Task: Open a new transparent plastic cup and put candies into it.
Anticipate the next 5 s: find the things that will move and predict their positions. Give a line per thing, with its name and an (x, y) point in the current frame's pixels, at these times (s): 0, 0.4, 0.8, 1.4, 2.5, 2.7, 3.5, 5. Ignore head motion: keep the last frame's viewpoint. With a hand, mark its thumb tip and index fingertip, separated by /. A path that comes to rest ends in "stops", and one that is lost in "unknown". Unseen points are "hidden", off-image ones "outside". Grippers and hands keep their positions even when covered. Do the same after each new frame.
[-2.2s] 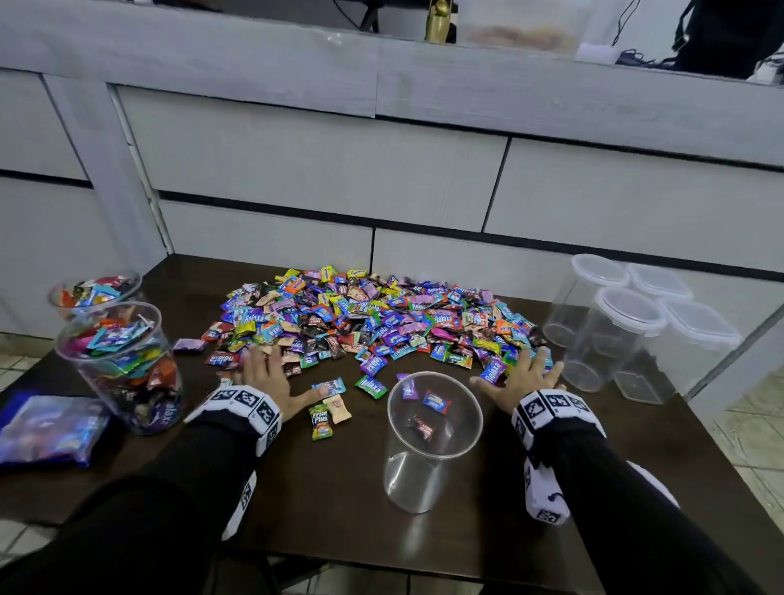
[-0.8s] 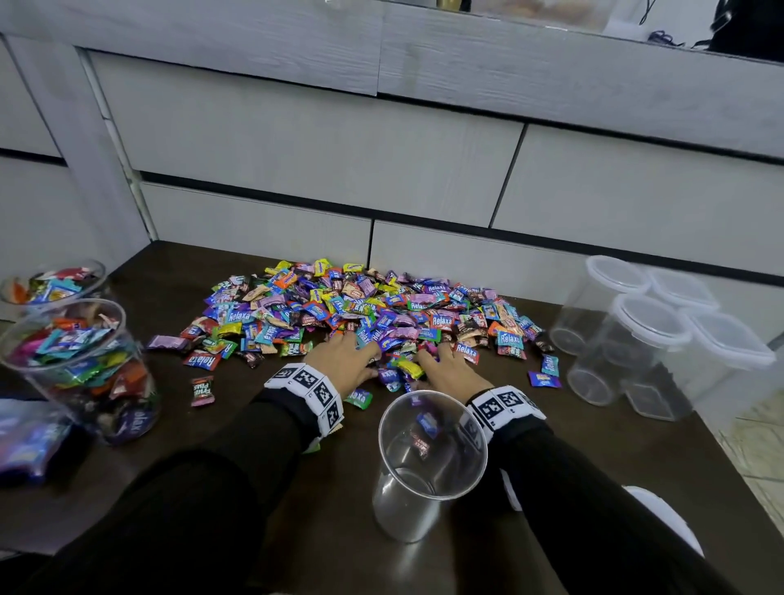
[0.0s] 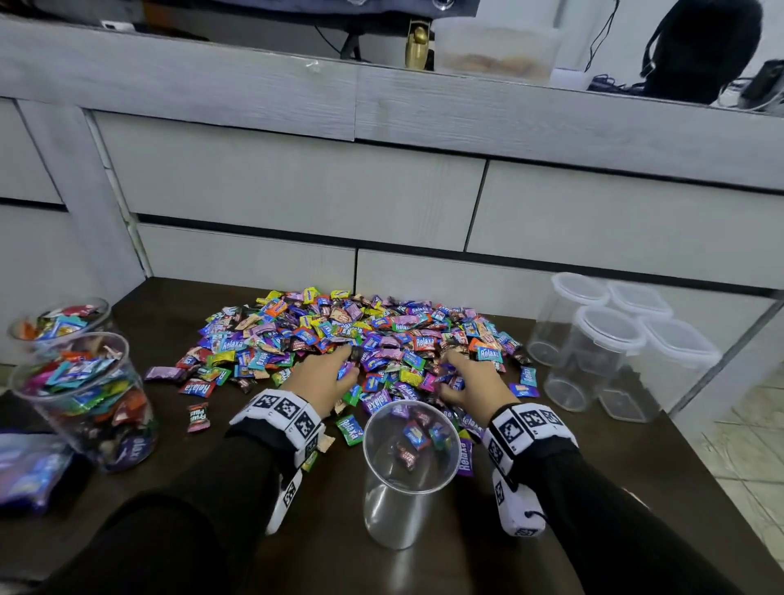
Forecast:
handful of wrapped candies: (348, 368) (360, 310) (433, 405) (436, 430) hidden hidden hidden hidden
handful of wrapped candies: (450, 374) (467, 346) (465, 352) (470, 348) (473, 335) (448, 356) (403, 426) hidden
left hand: (356, 366)/(349, 351) (375, 305)/(372, 310) (452, 398)/(445, 367) (442, 430)/(423, 407) (469, 475)/(438, 389) (453, 493)/(393, 350) (445, 498)/(417, 372) (321, 453)/(282, 379)
right hand: (437, 384)/(440, 369) (444, 346)/(455, 342) (440, 360)/(447, 346) (442, 347)/(455, 342) (444, 335)/(457, 332) (421, 351)/(433, 348) (384, 442)/(393, 435) (427, 450)/(461, 397)

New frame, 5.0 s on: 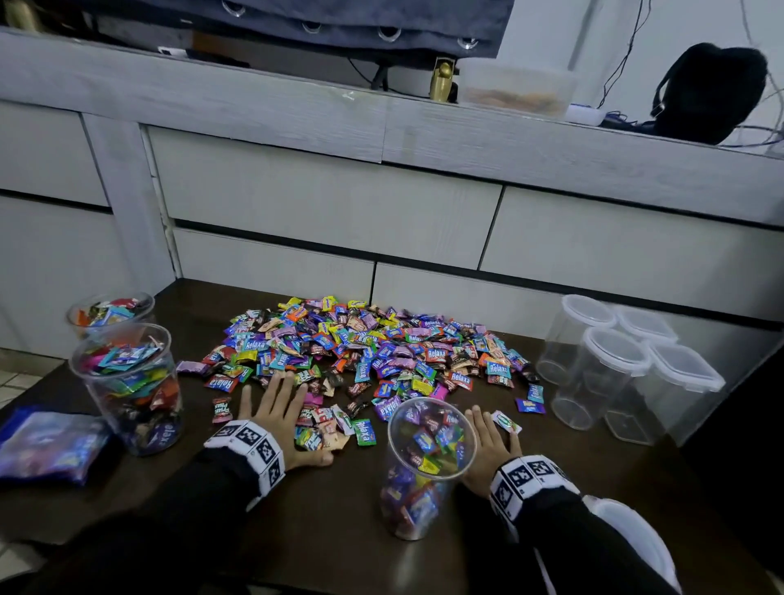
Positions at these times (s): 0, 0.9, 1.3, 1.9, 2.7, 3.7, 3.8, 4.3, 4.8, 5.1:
handful of wrapped candies: hidden hidden hidden (379, 394) (395, 324) (452, 438) (452, 437) hidden hidden hidden
handful of wrapped candies: hidden hidden hidden (403, 394) (474, 360) (483, 371) (484, 370) (491, 359) (435, 387) (412, 420)
left hand: (334, 453)/(300, 381) (372, 400)/(381, 374) (386, 414)/(380, 374) (383, 409)/(382, 391) (398, 321)/(388, 342) (457, 437)/(434, 420) (458, 433)/(437, 416) (479, 413)/(453, 400) (446, 492)/(419, 351) (445, 482)/(421, 357)
right hand: (435, 456)/(470, 408) (391, 412)/(393, 380) (411, 400)/(413, 389) (399, 427)/(398, 396) (460, 369)/(459, 347) (466, 378)/(464, 361) (468, 378)/(466, 360) (475, 372)/(472, 356) (435, 400)/(416, 374) (425, 421)/(396, 398)

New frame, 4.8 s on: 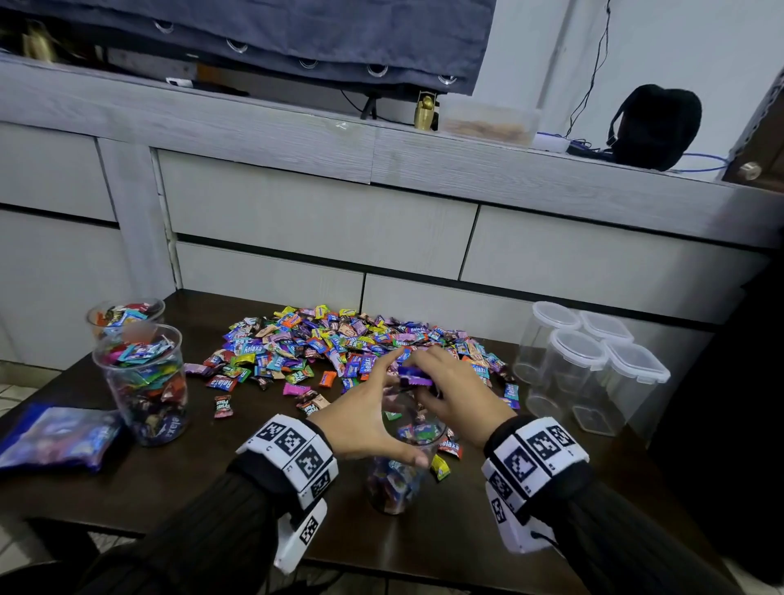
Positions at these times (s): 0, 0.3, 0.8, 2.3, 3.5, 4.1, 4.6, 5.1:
handful of wrapped candies: (415, 375) (396, 405) (403, 413) hidden hidden hidden hidden hidden
handful of wrapped candies: hidden hidden hidden hidden (363, 392) (355, 348) (406, 372) (425, 412)
handful of wrapped candies: hidden hidden hidden hidden (389, 395) (440, 369) (443, 346) (451, 349)
left hand: (425, 463)/(402, 346) (424, 456)/(405, 352) (425, 459)/(412, 381) (359, 438)/(330, 361) (364, 398)/(357, 380) (369, 344)/(358, 331) (418, 373)/(412, 362) (433, 417)/(404, 402)
right hand: (416, 387)/(400, 365) (408, 406)/(382, 387) (397, 426)/(389, 381) (380, 433)/(406, 376) (385, 417)/(395, 395) (427, 366)/(434, 356) (427, 338)/(434, 339) (434, 344)/(442, 330)

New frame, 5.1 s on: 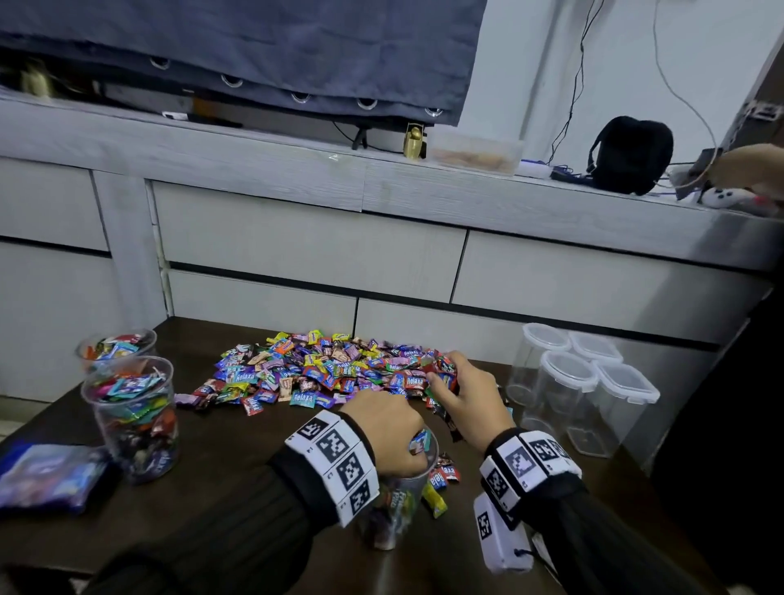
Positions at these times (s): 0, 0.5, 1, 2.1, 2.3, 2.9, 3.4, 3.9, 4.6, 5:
handful of wrapped candies: (443, 375) (449, 377) (450, 376) (455, 373) (457, 371) (428, 365) (405, 413) (394, 433) hidden hidden
left hand: (427, 446)/(398, 431) (434, 434)/(407, 424) (437, 437)/(417, 420) (432, 426)/(432, 431) (434, 439)/(429, 433) (424, 492)/(406, 374) (422, 490)/(402, 384) (420, 490)/(404, 390) (405, 481)/(399, 381) (331, 451)/(307, 404)
right hand: (427, 370)/(434, 356) (432, 370)/(437, 359) (433, 370)/(439, 358) (440, 368)/(445, 362) (441, 367)/(448, 363) (412, 362)/(419, 354) (391, 414)/(388, 403) (382, 430)/(376, 416) (411, 398)/(406, 393) (431, 490)/(463, 422)

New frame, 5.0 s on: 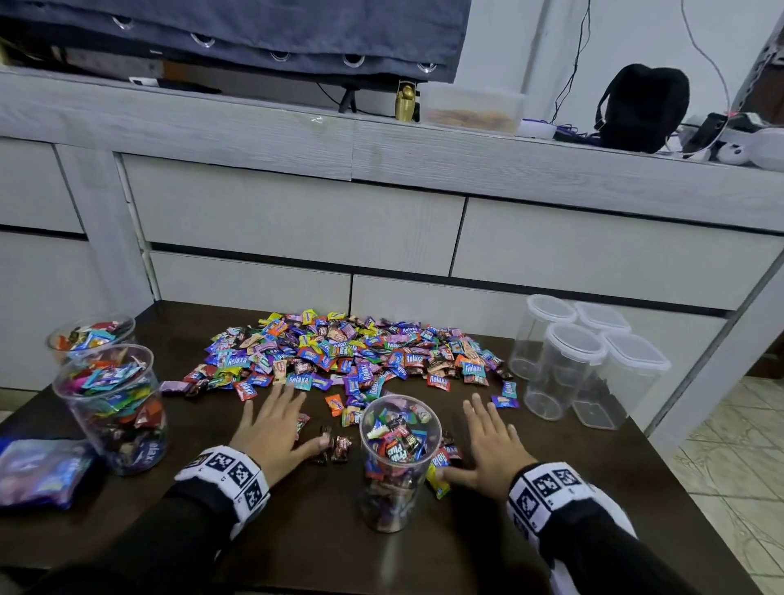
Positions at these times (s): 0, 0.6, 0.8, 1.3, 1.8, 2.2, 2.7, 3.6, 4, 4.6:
handful of wrapped candies: hidden hidden hidden hidden hidden (356, 385) (345, 370) (423, 392) (428, 383) (421, 412)
handful of wrapped candies: hidden hidden hidden hidden hidden (394, 388) (418, 381) (453, 351) (455, 347) (462, 347)
left hand: (329, 435)/(302, 387) (319, 416)/(282, 346) (331, 422)/(309, 353) (354, 410)/(351, 365) (361, 410)/(365, 378) (367, 395)/(351, 374) (354, 364)/(338, 371) (439, 393)/(416, 408) (445, 381)/(428, 399) (433, 413)/(426, 406)
right hand: (433, 471)/(466, 400) (396, 419)/(416, 366) (370, 408)/(396, 356) (363, 410)/(368, 380) (368, 412)/(372, 385) (393, 398)/(394, 379) (407, 380)/(408, 380) (433, 350)/(436, 352) (432, 344)/(438, 348) (441, 340)/(443, 344)

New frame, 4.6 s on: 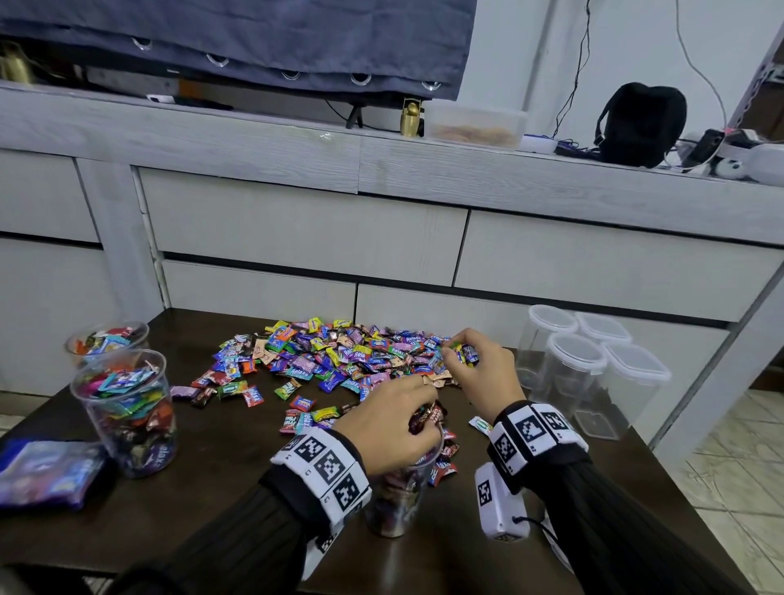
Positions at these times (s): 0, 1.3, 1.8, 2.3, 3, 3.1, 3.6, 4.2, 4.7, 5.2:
transparent plastic cup: (402, 478) (402, 478) (397, 473) (396, 474) (393, 471) (395, 467) (395, 464) (390, 466) (299, 446) (203, 439)
handful of wrapped candies: (464, 355) (460, 344) (412, 381) (403, 406) (395, 425) hidden hidden hidden hidden hidden
left hand: (436, 418)/(429, 411) (419, 405)/(406, 356) (419, 483)/(381, 404) (429, 474)/(401, 371) (423, 469)/(398, 370) (422, 468)/(399, 372) (422, 473)/(401, 373) (415, 478)/(404, 373) (314, 443)/(320, 381) (241, 430)/(222, 354)
right hand: (444, 348)/(446, 352) (439, 336)/(440, 342) (385, 374)/(388, 379) (387, 407)/(387, 409) (372, 409)/(373, 414) (384, 387)/(377, 394) (405, 422)/(396, 414) (389, 427)/(388, 421) (409, 459)/(412, 448) (409, 493)/(419, 453)

